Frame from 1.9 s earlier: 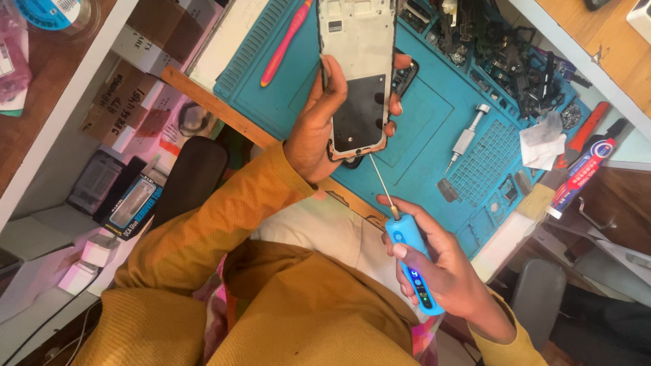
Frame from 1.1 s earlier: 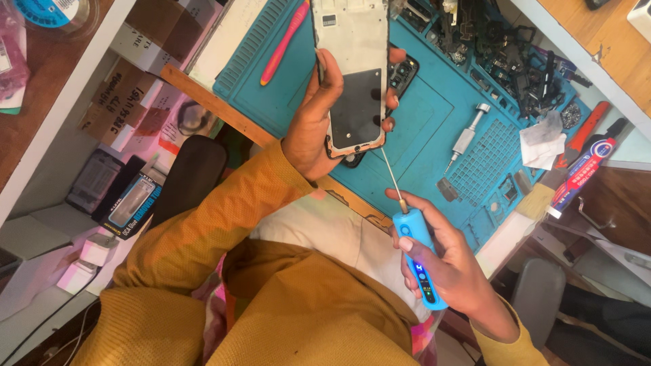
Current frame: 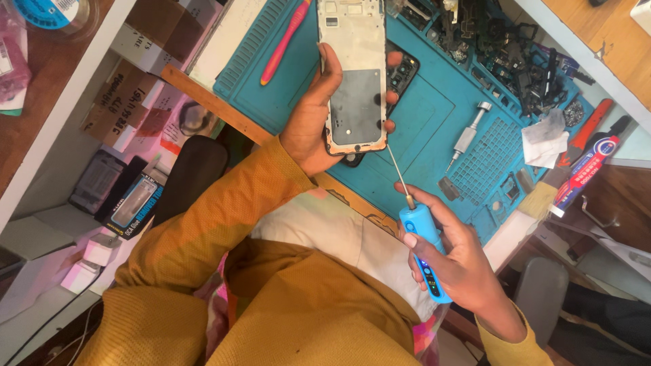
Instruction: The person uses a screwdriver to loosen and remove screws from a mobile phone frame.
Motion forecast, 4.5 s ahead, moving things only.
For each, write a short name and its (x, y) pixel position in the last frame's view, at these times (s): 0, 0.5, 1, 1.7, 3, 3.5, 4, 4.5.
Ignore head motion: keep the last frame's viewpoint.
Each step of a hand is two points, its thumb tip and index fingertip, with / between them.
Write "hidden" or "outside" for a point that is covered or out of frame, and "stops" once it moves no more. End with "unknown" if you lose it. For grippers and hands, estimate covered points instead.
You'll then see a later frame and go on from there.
silver phone frame with black panel: (355, 68) (361, 79) (376, 92) (389, 105) (399, 115) (397, 118) stops
blue electric screwdriver: (424, 248) (425, 245) (431, 241) (441, 235) (447, 227) (452, 226) stops
left hand: (323, 45)/(378, 41) (334, 52)/(382, 39) (354, 66)/(400, 57) (370, 80)/(412, 72) (395, 100)/(426, 84) (394, 101)/(424, 84) (395, 109)/(423, 93) (396, 109)/(424, 91)
right hand: (404, 239)/(400, 191) (406, 236)/(403, 187) (411, 231)/(411, 182) (421, 226)/(423, 174) (426, 220)/(432, 167) (433, 217)/(442, 166) (441, 212)/(452, 156) (438, 214)/(453, 159)

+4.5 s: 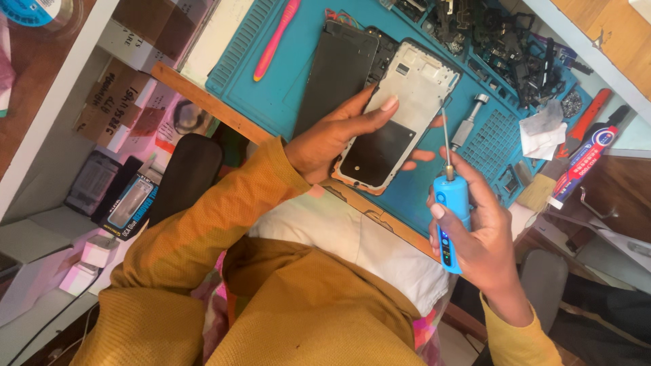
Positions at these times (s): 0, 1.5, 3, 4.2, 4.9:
silver phone frame with black panel: (395, 116) (384, 155) (379, 164) (348, 172) (344, 175)
blue electric screwdriver: (452, 219) (434, 213) (445, 210) (462, 213) (457, 212)
left hand: (389, 104)/(418, 84) (402, 139)/(425, 93) (401, 144)/(430, 117) (378, 161)/(413, 143) (379, 169)/(419, 157)
right hand: (434, 209)/(448, 153) (415, 209)/(436, 154) (427, 208)/(443, 159) (443, 221)/(445, 168) (437, 220)/(440, 167)

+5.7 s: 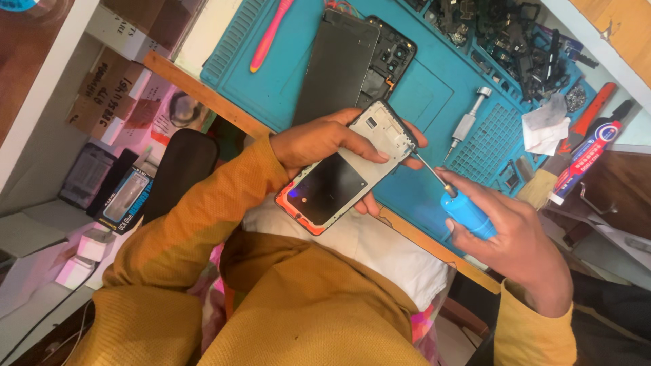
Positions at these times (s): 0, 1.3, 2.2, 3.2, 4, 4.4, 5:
silver phone frame with black panel: (346, 166) (344, 169) (372, 225) (328, 70) stops
blue electric screwdriver: (467, 211) (470, 209) (460, 214) (415, 242) (417, 242) (424, 237) (428, 233)
left hand: (380, 160)/(418, 142) (376, 162)/(419, 154) (406, 138)/(450, 149) (367, 86)/(392, 58) (360, 83)/(385, 60) stops
right hand: (448, 225)/(446, 172) (452, 223)/(449, 168) (439, 209)/(452, 165) (398, 245)/(384, 199) (398, 237)/(383, 196) (405, 232)/(392, 188) (409, 229)/(399, 184)

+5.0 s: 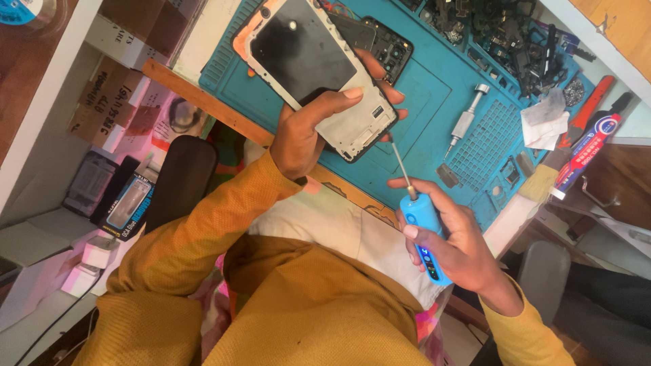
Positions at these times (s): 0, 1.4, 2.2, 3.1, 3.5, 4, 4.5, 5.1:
silver phone frame with black panel: (315, 75) (334, 106) (349, 133) (339, 110) (335, 106) (323, 86) (323, 86) (329, 88)
blue electric screwdriver: (424, 234) (422, 227) (423, 229) (439, 220) (431, 225) (431, 220) stops
left hand: (352, 90)/(376, 68) (391, 129)/(385, 91) (394, 149)/(384, 111) (386, 151)/(377, 101) (390, 132)/(382, 103) (334, 66)/(372, 83) (340, 70)/(372, 87) (344, 72)/(375, 90)
right hand: (405, 230)/(394, 185) (405, 218)/(398, 176) (407, 216)/(404, 172) (425, 210)/(429, 163) (411, 218)/(408, 173) (412, 226)/(401, 181) (407, 221)/(399, 178) (405, 220)/(400, 177)

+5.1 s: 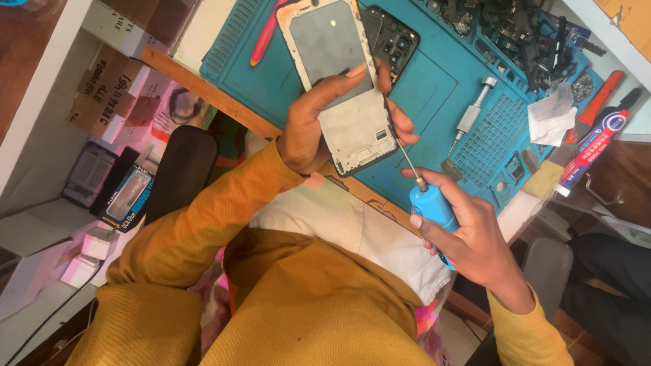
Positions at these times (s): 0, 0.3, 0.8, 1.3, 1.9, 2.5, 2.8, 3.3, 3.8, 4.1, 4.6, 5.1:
silver phone frame with black panel: (338, 83) (343, 86) (347, 88) (340, 86) (347, 89) (354, 94) (354, 94) (358, 96) (358, 94) (345, 87) (336, 81) (355, 93)
left hand: (354, 68)/(385, 86) (358, 70)/(389, 88) (364, 71)/(393, 95) (356, 71)/(387, 88) (365, 80)/(394, 96) (374, 88)/(401, 103) (373, 89)/(402, 104) (380, 93)/(414, 113) (380, 96)/(414, 105) (364, 79)/(402, 89) (354, 69)/(394, 81) (374, 81)/(420, 98)

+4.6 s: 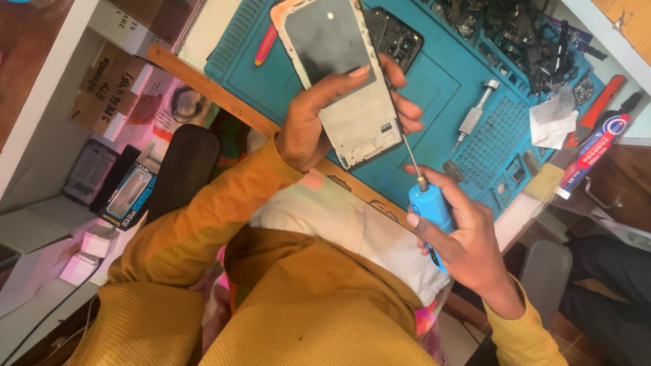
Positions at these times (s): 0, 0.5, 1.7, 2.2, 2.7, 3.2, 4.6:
silver phone frame with black panel: (339, 79) (358, 91) (406, 157) (408, 169) stops
blue electric screwdriver: (432, 219) (439, 222) (460, 223) (447, 229) (445, 256) (470, 221) (519, 205)
left hand: (357, 67)/(397, 80) (378, 79)/(423, 96) (409, 153)/(404, 86) (404, 175)/(401, 128) (410, 218)/(420, 197) (396, 205)/(414, 181) (397, 169)/(402, 149)
right hand: (410, 219)/(411, 170) (418, 223)/(416, 177) (482, 186)/(443, 173) (465, 195)/(432, 186) (426, 223)/(411, 230) (451, 210)/(455, 199) (499, 192)/(508, 186)

